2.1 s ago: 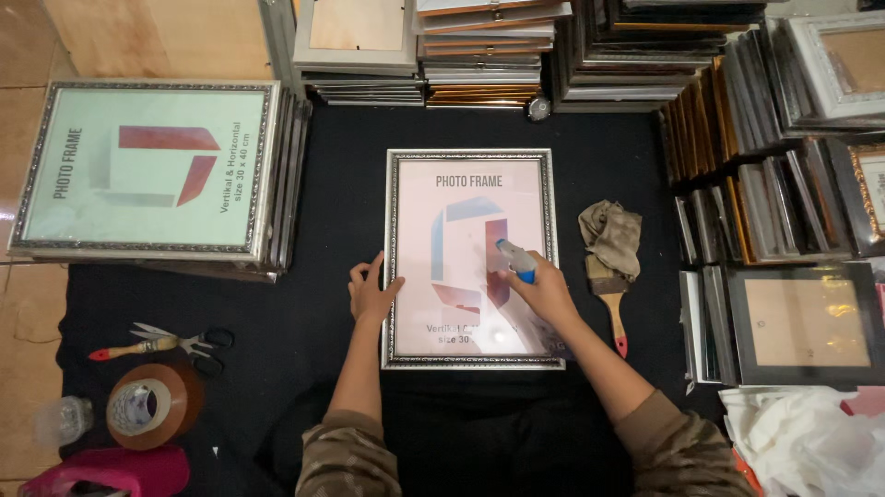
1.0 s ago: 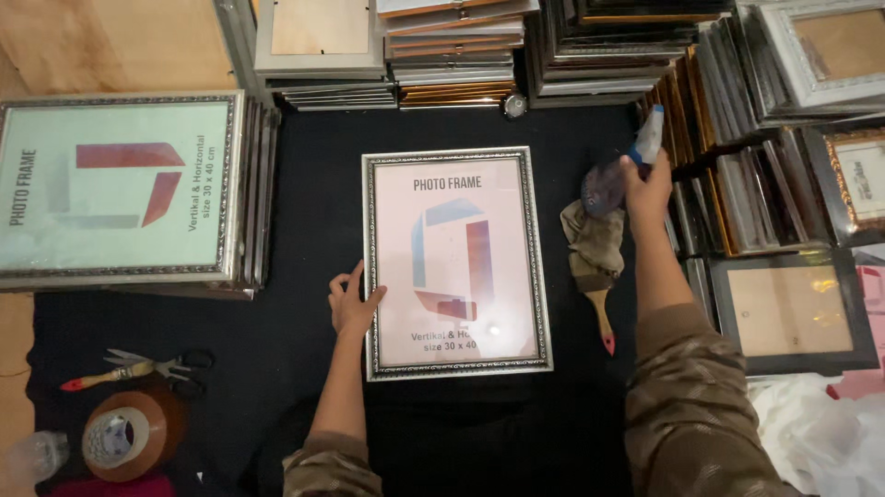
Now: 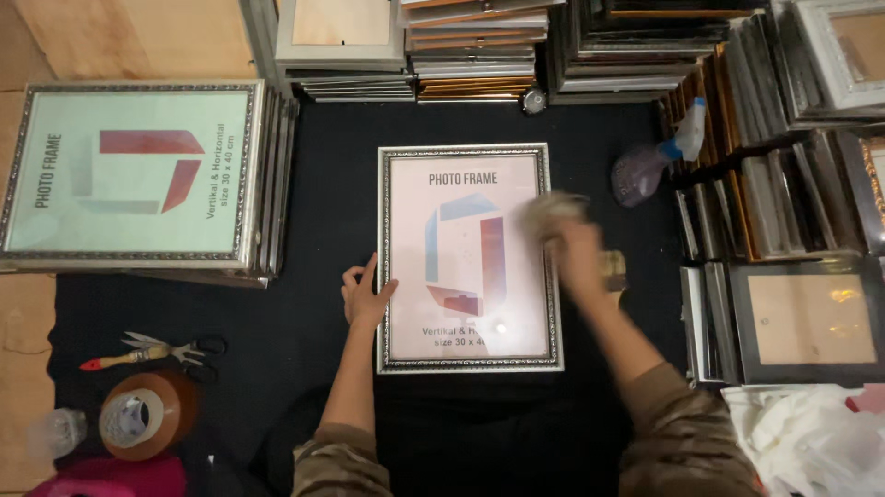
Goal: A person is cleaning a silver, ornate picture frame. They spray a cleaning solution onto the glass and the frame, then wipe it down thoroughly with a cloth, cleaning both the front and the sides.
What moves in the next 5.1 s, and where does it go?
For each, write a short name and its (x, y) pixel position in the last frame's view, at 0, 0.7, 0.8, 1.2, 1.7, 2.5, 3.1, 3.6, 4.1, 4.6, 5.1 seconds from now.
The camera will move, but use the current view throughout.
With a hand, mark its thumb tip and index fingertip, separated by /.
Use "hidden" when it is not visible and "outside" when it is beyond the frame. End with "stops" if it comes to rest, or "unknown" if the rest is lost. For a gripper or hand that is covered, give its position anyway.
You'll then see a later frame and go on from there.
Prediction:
crumpled olive-brown cloth: (550, 215) (415, 237) (449, 192) (412, 170) (494, 150) (396, 249) (388, 148) (399, 300) (409, 139) (521, 210) (526, 280)
left hand: (396, 283)/(376, 257) (389, 276)/(373, 255) (391, 274)/(376, 254) (387, 271)/(374, 253) (386, 273)/(375, 254) (377, 271)/(373, 255) (371, 271)/(373, 254) (371, 274)/(371, 259) (388, 274)/(377, 252) stops
right hand: (547, 240)/(541, 233) (416, 280)/(408, 267) (448, 230)/(446, 215) (397, 210)/(396, 185) (486, 166)/(494, 155) (407, 287)/(401, 275) (401, 190)/(396, 181) (417, 331)/(409, 328) (423, 179)/(417, 168) (512, 229)/(528, 218) (503, 292)/(510, 270)

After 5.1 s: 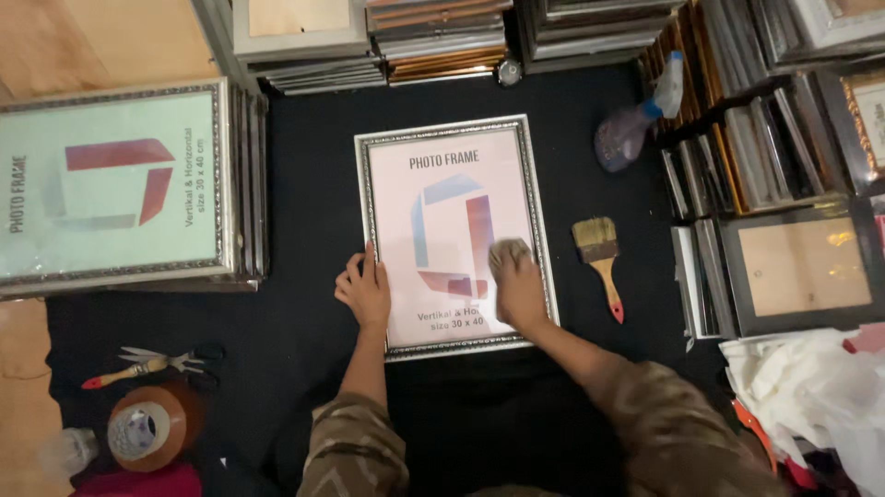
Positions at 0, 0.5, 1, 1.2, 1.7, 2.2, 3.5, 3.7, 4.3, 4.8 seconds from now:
crumpled olive-brown cloth: (507, 257) (484, 315) (411, 330) (480, 321) (507, 236) (405, 158) (384, 224) (380, 163) (376, 158) (503, 144)
right hand: (495, 269)/(501, 246) (496, 331)/(478, 331) (422, 346)/(420, 341) (484, 340)/(483, 334) (513, 257)/(512, 242) (399, 169)/(396, 166) (381, 232)/(383, 226) (376, 168)/(372, 165) (377, 178)/(374, 159) (501, 165)/(504, 141)

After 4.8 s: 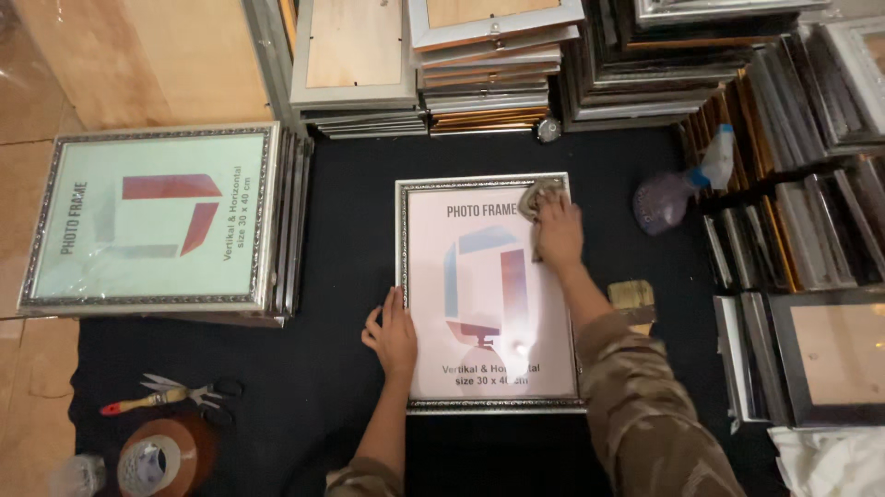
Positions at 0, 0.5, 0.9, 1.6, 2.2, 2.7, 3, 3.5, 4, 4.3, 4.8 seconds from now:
crumpled olive-brown cloth: (539, 200) (485, 309) (429, 347) (544, 355) (525, 212) (537, 203) (544, 178) (429, 181) (478, 177) (415, 183) (401, 211)
left hand: (404, 312)/(398, 289) (405, 316)/(400, 293) (402, 316)/(397, 293) (405, 317)/(401, 295) (411, 313)/(403, 290) (411, 313)/(404, 291) (410, 314)/(405, 292) (411, 312)/(402, 292) (409, 315)/(403, 293) (409, 316)/(402, 293) (406, 318)/(382, 299)
right hand: (536, 221)/(540, 198) (473, 337)/(469, 317) (435, 369)/(430, 351) (550, 373)/(546, 359) (529, 212)/(533, 213) (534, 217)/(528, 207) (529, 180)/(523, 171) (421, 194)/(412, 180) (466, 181)/(460, 174) (410, 200)/(405, 192) (397, 219)/(394, 219)

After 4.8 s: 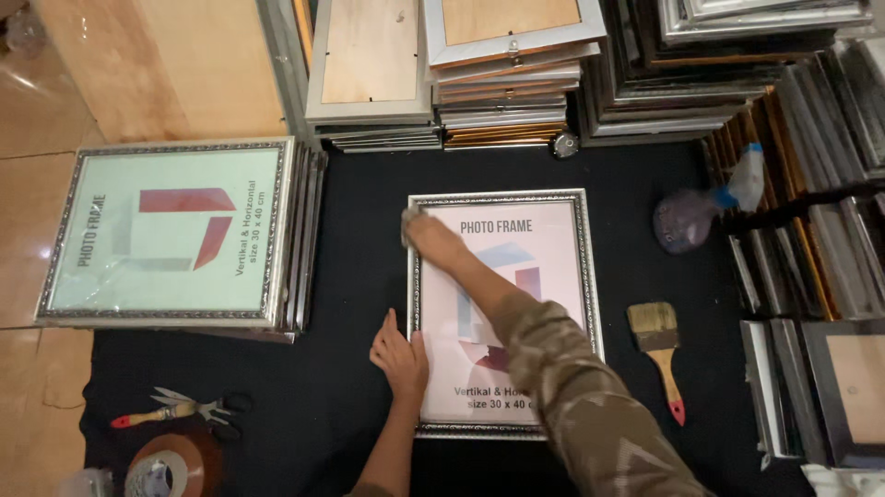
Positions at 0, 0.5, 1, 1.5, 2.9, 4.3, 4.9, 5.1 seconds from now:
crumpled olive-brown cloth: (412, 222) (413, 304) (417, 200) (556, 196) (589, 376) (560, 419) (502, 430) (508, 424)
left hand: (415, 330)/(391, 311) (398, 336)/(374, 317) (417, 326)/(401, 305) (413, 325)/(409, 306) (416, 330)/(411, 313) stops
right hand: (408, 230)/(405, 230) (414, 322)/(415, 326) (414, 212)/(409, 206) (563, 205)/(556, 187) (599, 393)/(604, 384) (562, 441)/(557, 430) (506, 453)/(496, 449) (523, 413)/(515, 410)

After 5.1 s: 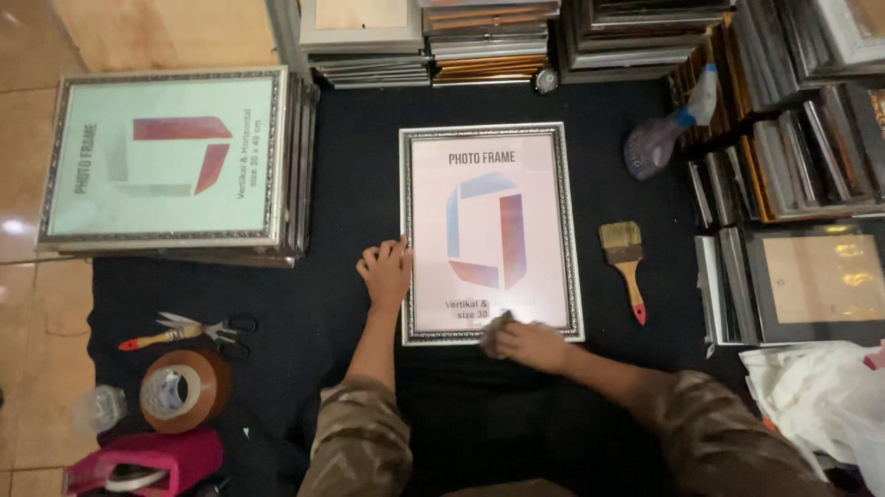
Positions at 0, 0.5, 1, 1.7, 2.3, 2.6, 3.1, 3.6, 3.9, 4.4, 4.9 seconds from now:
crumpled olive-brown cloth: (496, 334) (401, 288) (402, 229) (395, 193) (523, 134) (477, 141) (534, 136) (422, 149) (425, 203) (466, 143) (539, 182)
left hand: (410, 251)/(405, 239) (392, 241)/(397, 243) (377, 264)/(370, 256) (409, 261)/(395, 241) (408, 264)/(400, 242) stops
right hand: (510, 324)/(503, 322) (399, 302)/(400, 294) (399, 242)/(398, 235) (399, 195)/(393, 187) (527, 157)/(518, 131) (469, 138)/(461, 130) (540, 142)/(537, 133) (417, 163)/(418, 156) (419, 211)/(416, 199) (461, 151)/(458, 148) (532, 180)/(543, 175)

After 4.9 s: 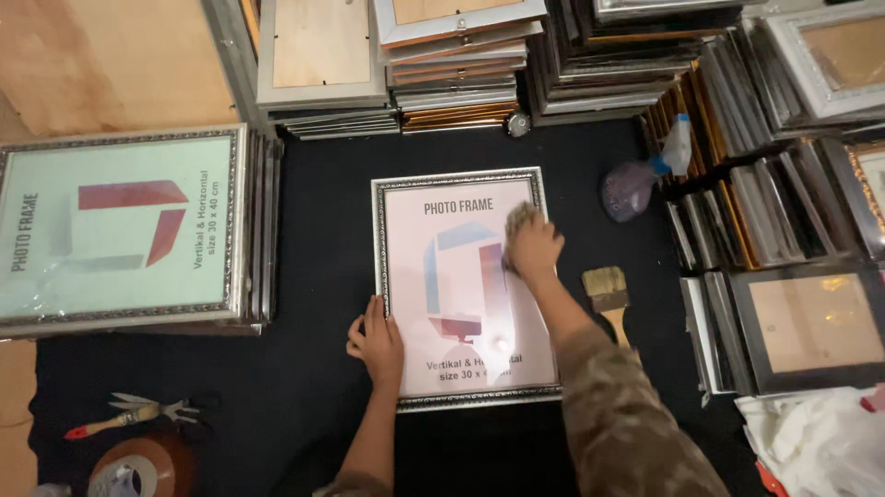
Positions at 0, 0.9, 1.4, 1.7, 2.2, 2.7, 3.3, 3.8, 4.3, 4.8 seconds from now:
crumpled olive-brown cloth: (520, 228) (417, 375) (495, 375) (406, 391) (419, 386) (425, 351) (409, 354) (407, 210) (516, 195) (417, 200)
right hand: (513, 227)/(524, 221) (417, 378)/(412, 366) (493, 384)/(489, 379) (408, 393)/(410, 387) (419, 384)/(416, 380) (409, 365)/(412, 361) (402, 359)/(402, 352) (396, 215)/(396, 211) (509, 201)/(506, 190) (422, 207)/(413, 196)

